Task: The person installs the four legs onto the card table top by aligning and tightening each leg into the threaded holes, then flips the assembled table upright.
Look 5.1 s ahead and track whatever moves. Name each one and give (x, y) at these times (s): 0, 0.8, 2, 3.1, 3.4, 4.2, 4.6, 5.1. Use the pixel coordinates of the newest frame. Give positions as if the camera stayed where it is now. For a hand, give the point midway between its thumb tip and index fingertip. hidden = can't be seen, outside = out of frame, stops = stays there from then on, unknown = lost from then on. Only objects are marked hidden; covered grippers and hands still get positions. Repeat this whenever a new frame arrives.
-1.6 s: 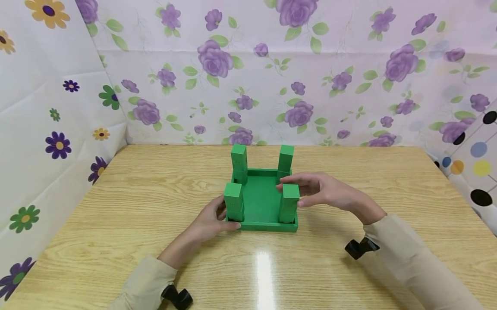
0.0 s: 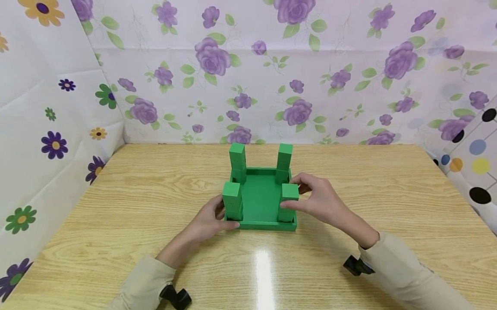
green toy card table: (261, 197) (261, 197) (261, 197) (261, 197) (261, 197) (260, 198) (259, 192) (261, 185)
green square table leg: (288, 202) (288, 203) (288, 202) (288, 203) (288, 203) (289, 201) (288, 181) (292, 158)
right hand: (281, 195) (282, 194) (281, 196) (292, 203) (286, 208) (283, 215) (287, 201) (293, 190)

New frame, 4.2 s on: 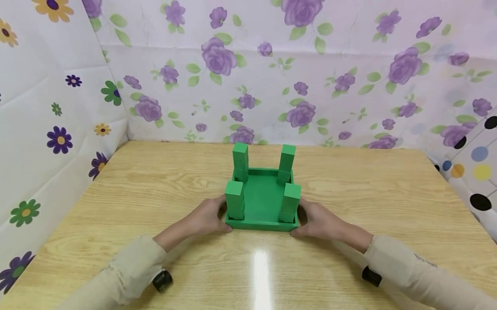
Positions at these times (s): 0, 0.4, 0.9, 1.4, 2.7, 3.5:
green toy card table: (262, 198) (262, 192) (265, 186) (268, 183) (267, 181) (277, 166)
green square table leg: (290, 202) (291, 182) (295, 159) (294, 145) (291, 141) hidden
left hand: (232, 212) (231, 197) (227, 180) (232, 170) (232, 177) (234, 158)
right hand: (285, 215) (289, 202) (296, 191) (297, 175) (294, 182) (309, 155)

